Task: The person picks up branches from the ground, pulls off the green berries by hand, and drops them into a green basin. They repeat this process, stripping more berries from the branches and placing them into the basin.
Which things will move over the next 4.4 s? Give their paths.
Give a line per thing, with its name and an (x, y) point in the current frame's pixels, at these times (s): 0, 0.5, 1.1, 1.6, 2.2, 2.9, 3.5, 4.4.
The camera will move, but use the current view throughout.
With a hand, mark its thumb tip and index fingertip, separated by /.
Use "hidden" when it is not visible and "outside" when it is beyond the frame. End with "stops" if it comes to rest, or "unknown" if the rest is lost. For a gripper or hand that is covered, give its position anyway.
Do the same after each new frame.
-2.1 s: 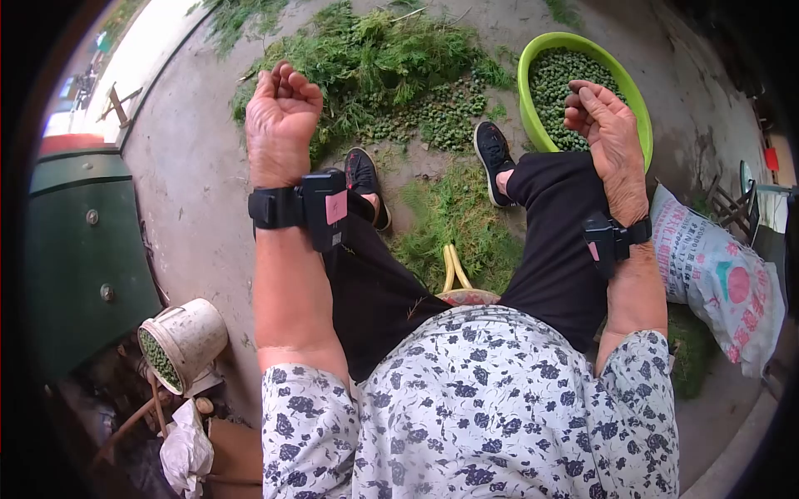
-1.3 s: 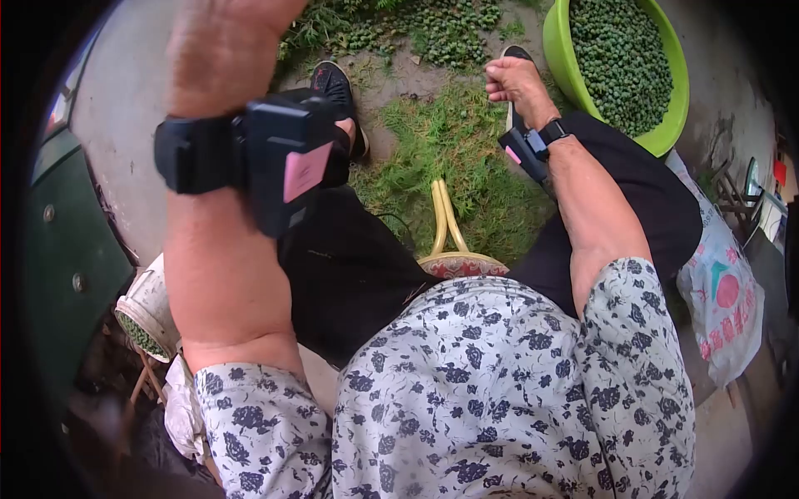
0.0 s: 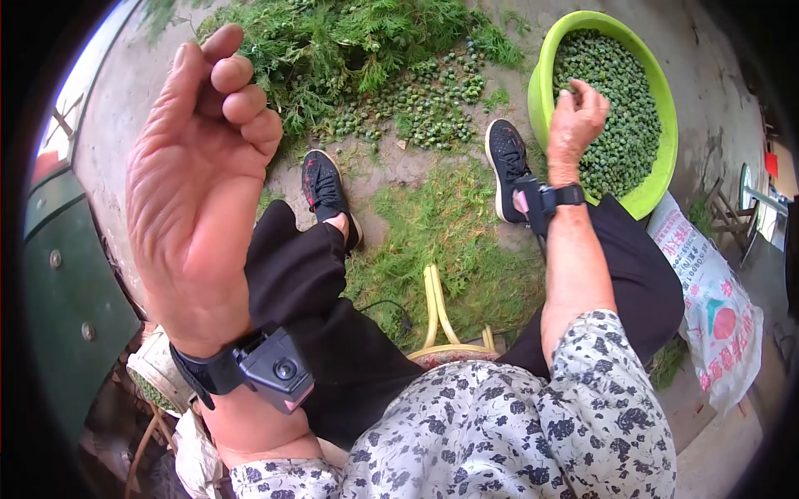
bunch of cypress sprigs with green berries: hidden hidden hidden (388, 92) (221, 17) outside outside outside
left hand: (189, 54)/(241, 33) (167, 77)/(217, 46) (138, 92)/(207, 40) (129, 113)/(163, 75) (164, 42)/outside outside outside outside
right hand: (561, 92)/(570, 84) (472, 128)/(475, 132) (384, 87)/(412, 70) (378, 69)/(382, 66) unknown

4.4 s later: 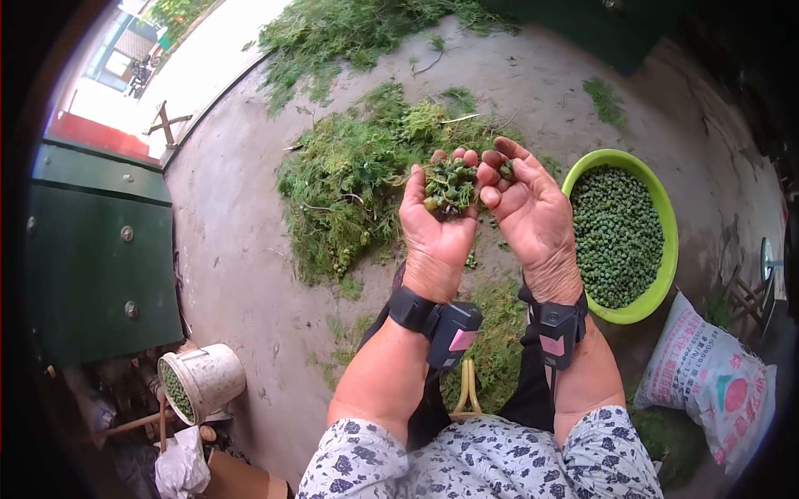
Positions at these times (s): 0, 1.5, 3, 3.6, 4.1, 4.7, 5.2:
bunch of cypress sprigs with green berries: (449, 186) (445, 168) (449, 171) (432, 171) (421, 170) (412, 168) (410, 165)
left hand: (417, 166)/(440, 152) (413, 151)/(439, 133) (422, 145)/(446, 123) (405, 152)/(426, 130) (393, 150)/(415, 128) (381, 153)/(404, 126) (381, 148)/(402, 123)
right hand: (522, 160)/(501, 143) (466, 181)/(461, 178) (482, 163)/(484, 146) (497, 152)/(489, 143) (490, 154)/(472, 157) (442, 180)/(440, 171) (467, 160)/(460, 159)

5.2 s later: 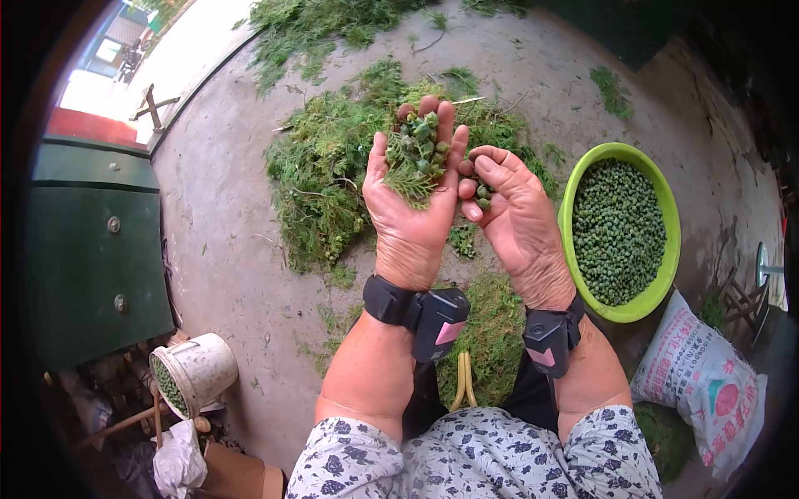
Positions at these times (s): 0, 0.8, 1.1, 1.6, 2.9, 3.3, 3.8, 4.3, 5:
bunch of cypress sprigs with green berries: (416, 157) (434, 162) (437, 166) (478, 174) (477, 173) (476, 173) (473, 176) (453, 168) (451, 168)
left hand: (382, 136)/(408, 108) (405, 141)/(432, 117) (411, 140)/(438, 117) (450, 141)/(483, 125) (450, 139)/(483, 125) (449, 140)/(484, 123) (449, 141)/(482, 123) (427, 136)/(460, 112) (424, 138)/(458, 115)
right hand: (484, 155)/(476, 153) (548, 143)/(540, 147) (682, 186)/(663, 169) (593, 138)/(590, 126) (558, 143)/(542, 139) (537, 141)/(528, 137) (530, 144)/(527, 142) (531, 145)/(509, 148) (525, 146)/(510, 148)

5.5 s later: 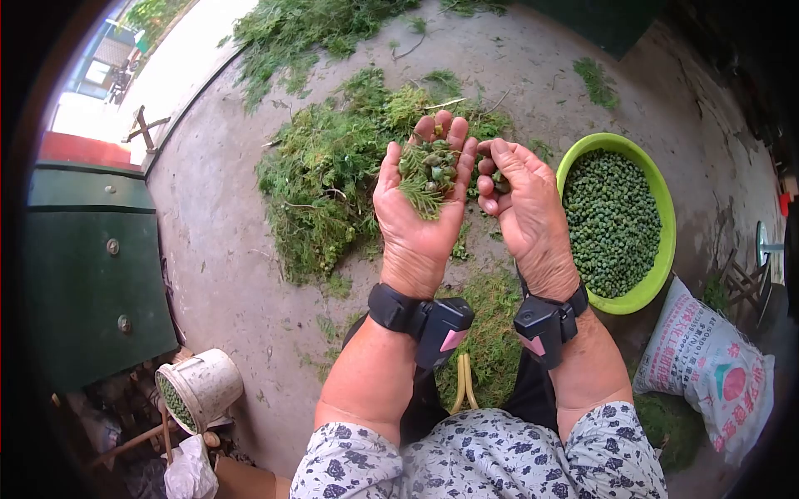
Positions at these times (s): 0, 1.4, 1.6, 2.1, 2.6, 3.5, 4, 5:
bunch of cypress sprigs with green berries: (427, 175) (423, 171) (422, 174) (442, 175) (466, 182) (477, 189) (481, 191) (453, 181)
left hand: (396, 146)/(425, 120) (394, 148)/(424, 120) (392, 147)/(424, 120) (413, 145)/(448, 119) (432, 146)/(474, 126) (446, 148)/(491, 136) (453, 146)/(499, 134) (420, 144)/(463, 124)
right hand: (494, 146)/(485, 146) (511, 146)/(502, 142) (587, 138)/(577, 131) (677, 177)/(686, 190) (503, 167)/(507, 150) (513, 150)/(513, 138) (530, 142)/(527, 139) (511, 160)/(506, 145)

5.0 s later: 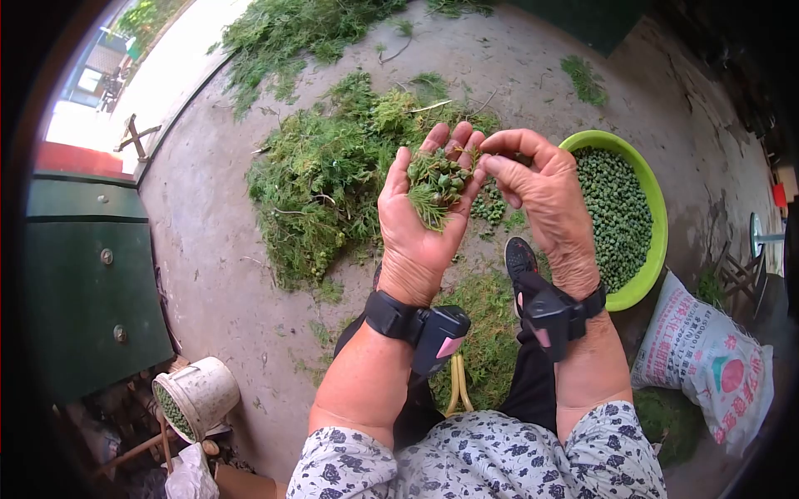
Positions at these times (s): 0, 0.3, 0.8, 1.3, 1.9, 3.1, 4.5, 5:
bunch of cypress sprigs with green berries: (436, 183) (436, 185) (442, 188) (429, 184) (427, 185) (441, 186) (457, 195) (453, 191)
left hand: (401, 148)/(445, 126) (403, 147)/(446, 125) (410, 147)/(453, 125) (400, 149)/(439, 123) (407, 151)/(440, 123) (407, 149)/(447, 135) (424, 153)/(463, 138) (416, 150)/(457, 136)
right hand: (492, 161)/(487, 146) (476, 171)/(472, 158) (472, 173)/(469, 157) (493, 162)/(486, 155) (495, 156)/(483, 152) (488, 167)/(482, 160) (484, 164)/(474, 157) (495, 161)/(489, 151)

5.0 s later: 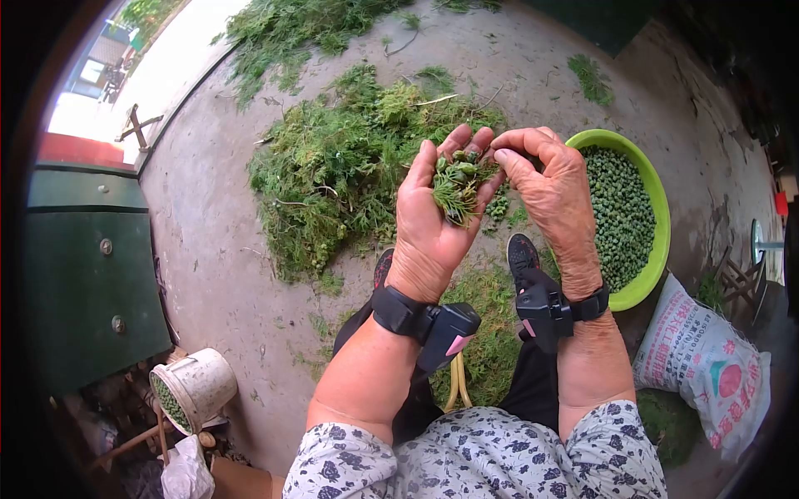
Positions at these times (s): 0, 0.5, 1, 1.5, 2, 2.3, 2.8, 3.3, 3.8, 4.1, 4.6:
bunch of cypress sprigs with green berries: (461, 185) (463, 187) (466, 190) (471, 194) (467, 190) (476, 193) (498, 204) (487, 210) (475, 199) (474, 197) (466, 190)
left hand: (424, 141)/(466, 128) (428, 143)/(468, 129) (434, 143)/(474, 135) (440, 147)/(481, 140) (440, 149)/(470, 144) (451, 151)/(478, 148) (462, 153)/(513, 153) (451, 153)/(499, 157) (432, 148)/(488, 141) (432, 148)/(486, 139) (417, 142)/(473, 130)
right hand: (504, 154)/(498, 145) (506, 149)/(497, 145) (499, 154)/(488, 148) (503, 151)/(493, 142) (643, 164)/(639, 160) (669, 198)/(683, 191) (605, 143)/(600, 136) (501, 179)/(494, 163) (507, 173)/(502, 156) (497, 178)/(495, 158) (525, 153)/(513, 142)

